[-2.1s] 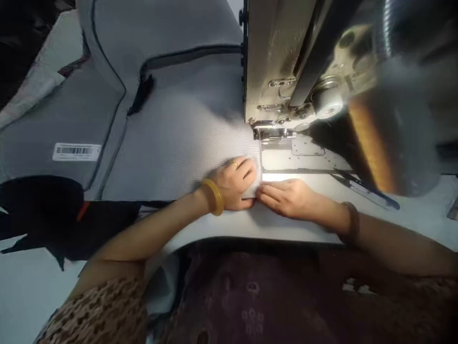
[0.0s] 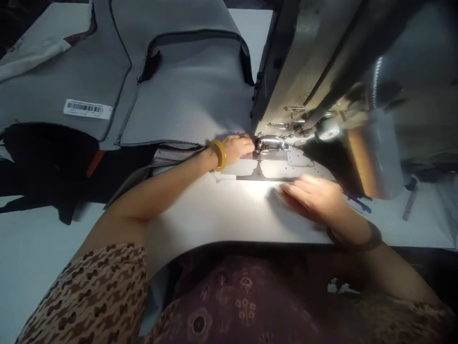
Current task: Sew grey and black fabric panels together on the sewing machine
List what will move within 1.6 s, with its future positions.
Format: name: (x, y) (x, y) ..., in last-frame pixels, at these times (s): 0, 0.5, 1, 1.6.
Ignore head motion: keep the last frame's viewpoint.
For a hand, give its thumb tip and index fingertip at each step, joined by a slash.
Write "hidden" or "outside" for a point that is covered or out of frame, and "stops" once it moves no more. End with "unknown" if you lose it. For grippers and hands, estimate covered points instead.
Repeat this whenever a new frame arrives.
grey and black fabric panel assembly: (157, 96) (167, 90) (123, 85) (55, 194)
left hand: (242, 147)/(250, 150) (189, 147)/(205, 143) (133, 150)/(149, 129) (74, 266)/(113, 235)
right hand: (284, 194)/(287, 195) (410, 212)/(412, 200) (334, 212)/(350, 218) (129, 158)/(151, 173)

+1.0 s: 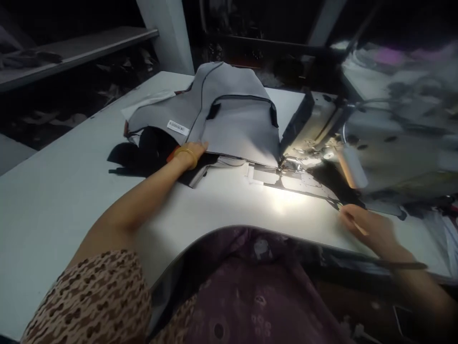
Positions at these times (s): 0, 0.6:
grey and black fabric panel assembly: (208, 119) (161, 168)
left hand: (196, 155)/(208, 145) (148, 220)/(169, 210)
right hand: (336, 213)/(349, 223) (209, 156)/(216, 167)

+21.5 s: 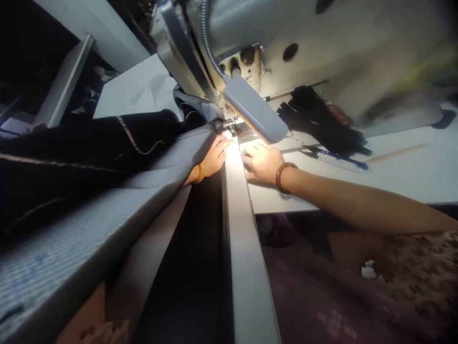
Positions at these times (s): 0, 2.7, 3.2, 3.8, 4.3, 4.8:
grey and black fabric panel assembly: (182, 191) (193, 215) (185, 213) (192, 222) (192, 218) (196, 210)
left hand: (227, 150)/(231, 143) (227, 159)/(234, 150) (222, 160)/(232, 149) (227, 182)/(240, 161) (238, 193)/(239, 163) (229, 185)/(240, 170)
right hand: (240, 171)/(244, 161) (246, 187)/(247, 194) (244, 184)/(246, 191) (243, 205)/(246, 209) (246, 209)/(250, 211) (244, 204)/(251, 208)

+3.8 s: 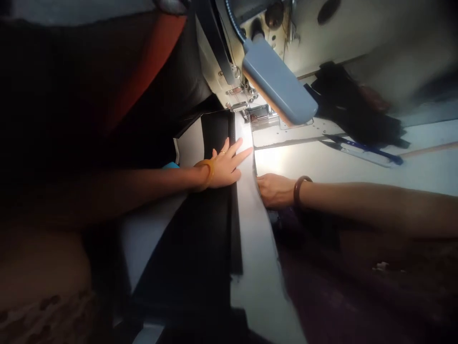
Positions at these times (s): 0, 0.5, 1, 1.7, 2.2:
grey and black fabric panel assembly: (200, 210) (200, 206) (204, 199) (196, 186) (191, 176)
left hand: (236, 172)/(252, 150) (247, 184)/(250, 153) (238, 175)/(251, 160) (238, 159)/(249, 145) (232, 144)/(242, 132)
right hand: (252, 197)/(255, 201) (256, 201)/(260, 203) (254, 195)/(261, 200) (258, 175)/(265, 181) (253, 163)/(257, 167)

